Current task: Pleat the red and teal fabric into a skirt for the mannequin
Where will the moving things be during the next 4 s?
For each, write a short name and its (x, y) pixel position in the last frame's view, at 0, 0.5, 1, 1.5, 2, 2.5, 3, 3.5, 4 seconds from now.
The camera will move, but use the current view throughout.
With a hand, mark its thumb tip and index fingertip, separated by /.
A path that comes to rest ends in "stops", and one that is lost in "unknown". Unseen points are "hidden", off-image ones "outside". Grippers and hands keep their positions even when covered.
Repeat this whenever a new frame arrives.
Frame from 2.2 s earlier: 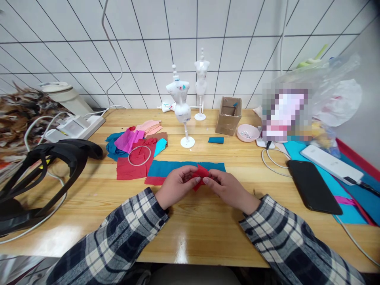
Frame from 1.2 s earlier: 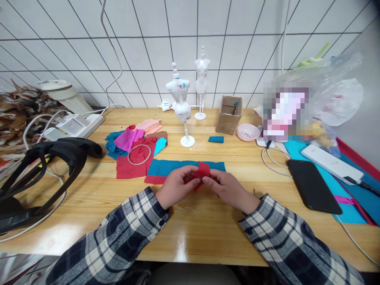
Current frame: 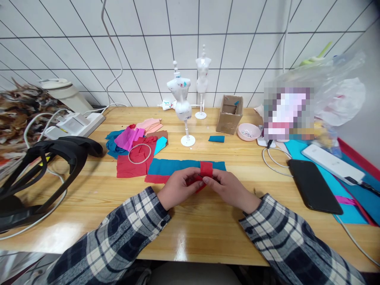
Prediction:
red and teal fabric strip: (171, 168) (171, 168) (171, 168) (171, 168) (181, 163) stops
small red fabric piece: (205, 170) (190, 162) (164, 148) (204, 186) (226, 179) (213, 190) (213, 177) stops
black thread snips: hidden (218, 166) (235, 162) (242, 165) stops
left hand: (205, 182)/(209, 174) (193, 162)/(192, 165) (165, 150)/(166, 149) (199, 189)/(201, 192) (205, 192)/(205, 177) (204, 185)/(207, 172) (204, 189)/(209, 178) (210, 192)/(211, 174) (211, 192)/(211, 175)
right hand: (203, 178)/(198, 179) (216, 169)/(219, 173) (232, 164)/(234, 159) (203, 187)/(199, 177) (224, 177)/(224, 176) (214, 184)/(212, 179) (218, 172)/(215, 169) (218, 172)/(216, 169) (219, 172)/(221, 162)

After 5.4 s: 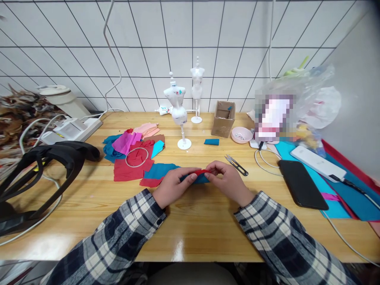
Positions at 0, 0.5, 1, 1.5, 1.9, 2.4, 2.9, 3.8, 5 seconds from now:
red and teal fabric strip: (169, 170) (166, 171) (163, 170) (184, 177) (185, 180) (185, 184) (185, 183) (185, 185) (166, 169)
small red fabric piece: (201, 172) (201, 172) (191, 167) (185, 164) (188, 167) (189, 168) (188, 167) (191, 170) (193, 172)
black thread snips: (237, 165) (237, 165) (230, 159) (232, 164) (213, 169) (199, 172) (197, 172) (197, 175) (195, 179)
left hand: (199, 177)/(201, 171) (197, 175)/(197, 166) (196, 172)/(194, 176) (192, 168)/(193, 169) (194, 172)/(197, 170) (196, 173)/(198, 173) (194, 172)/(197, 172) (197, 176)/(199, 177) (197, 180)/(200, 178)
right hand: (205, 175)/(206, 174) (205, 175)/(205, 174) (229, 160)/(229, 159) (236, 168)/(236, 162) (212, 171)/(214, 170) (202, 174)/(203, 178) (203, 173)/(203, 181) (198, 177)/(199, 182) (199, 178)/(202, 183)

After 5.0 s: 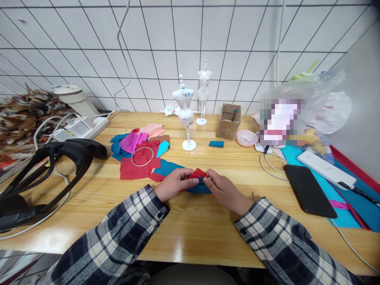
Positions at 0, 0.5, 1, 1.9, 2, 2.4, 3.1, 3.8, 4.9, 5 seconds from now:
red and teal fabric strip: (172, 169) (173, 167) (173, 167) (174, 167) (174, 167) (175, 167) (176, 168) (187, 170) (188, 184) (193, 186)
small red fabric piece: (198, 173) (199, 174) (199, 174) (202, 173) (202, 173) (203, 174) (199, 178) (202, 197) hidden hidden
black thread snips: (202, 180) hidden hidden hidden hidden hidden (212, 171) (219, 172) (252, 164) (252, 164)
left hand: (202, 181)/(205, 179) (202, 178)/(204, 181) (202, 178)/(202, 182) (201, 173)/(201, 182) (202, 174)/(201, 182) (203, 176)/(204, 183) (202, 175)/(201, 184) (199, 186)/(205, 177) (180, 182)/(184, 168) (182, 183)/(184, 166)
right hand: (204, 179)/(206, 185) (203, 179)/(206, 185) (203, 179)/(205, 184) (203, 177)/(206, 183) (203, 178)/(206, 183) (204, 177)/(206, 184) (210, 172)/(211, 177) (219, 175)/(214, 166) (222, 143)/(221, 139) (216, 174)/(214, 166)

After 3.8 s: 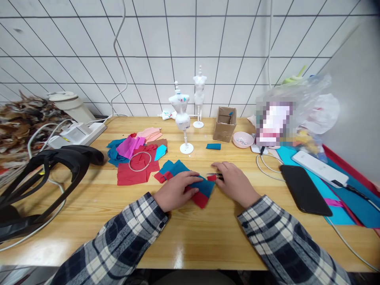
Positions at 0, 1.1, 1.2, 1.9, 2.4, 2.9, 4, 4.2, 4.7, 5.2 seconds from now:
red and teal fabric strip: (185, 173) (187, 187) (191, 189) (189, 184) (195, 166) (193, 165) (193, 176) (193, 184) (200, 180) (193, 184)
black thread snips: (216, 175) (244, 165) stops
left hand: (197, 189)/(203, 180) (178, 185)/(182, 171) (180, 187)/(182, 170) (179, 178)/(175, 172) (163, 161)/(169, 159) (168, 167)/(176, 165) (191, 187)/(192, 170) (181, 175)/(182, 172) (198, 211)/(198, 203) (193, 189)/(190, 174)
right hand: (217, 177)/(212, 169) (219, 145)/(217, 141) (214, 177)/(212, 168) (202, 188)/(205, 183) (223, 159)/(217, 159) (217, 171)/(209, 172) (211, 176)/(210, 171) (219, 168)/(217, 164) (209, 169)/(203, 166) (202, 185)/(198, 177)

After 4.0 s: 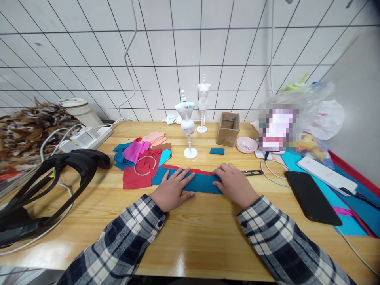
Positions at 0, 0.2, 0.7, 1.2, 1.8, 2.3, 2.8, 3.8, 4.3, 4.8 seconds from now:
red and teal fabric strip: (197, 181) (197, 189) (205, 185) (198, 189) (202, 196) (197, 205) (207, 214) (215, 185) (218, 186) (189, 203)
left hand: (196, 192)/(196, 175) (186, 180)/(187, 177) (203, 216)/(203, 208) (198, 194)/(194, 179) (198, 201)/(196, 201) (184, 182)/(188, 176) (191, 186)/(190, 184) (185, 169)/(185, 169) (190, 175)/(222, 195) (182, 174)/(188, 162)
right hand: (215, 182)/(215, 176) (223, 173)/(221, 169) (214, 174)/(208, 171) (206, 190)/(202, 182) (204, 188)/(203, 190) (200, 208)/(198, 203) (205, 184)/(203, 163) (224, 179)/(225, 177) (229, 174)/(225, 174) (211, 179)/(202, 167)

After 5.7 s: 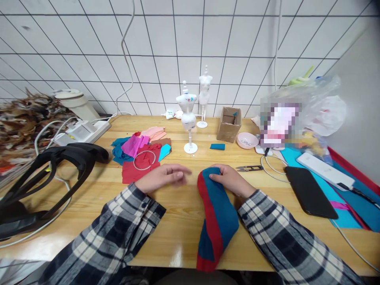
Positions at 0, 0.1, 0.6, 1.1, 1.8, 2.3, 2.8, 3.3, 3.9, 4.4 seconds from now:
red and teal fabric strip: (218, 215) (216, 216) (214, 212) (212, 210) (211, 209) (212, 209) (212, 209) (211, 209) (212, 211) (219, 182)
left hand: (185, 178)/(190, 177) (192, 166)/(196, 161) (203, 173)/(199, 173) (199, 169)/(199, 170) (197, 171)/(202, 173) (194, 174)/(202, 173) (195, 173)/(202, 173) (195, 164)/(198, 158) (201, 169)/(200, 171) (220, 215)/(222, 200)
right hand: (209, 177)/(206, 174) (207, 177)/(204, 173) (207, 170)/(205, 165) (210, 168)/(207, 168) (214, 168)/(209, 169) (219, 178)/(204, 170) (221, 170)/(213, 165) (211, 167)/(212, 169) (206, 172)/(204, 167) (234, 151)/(231, 151)

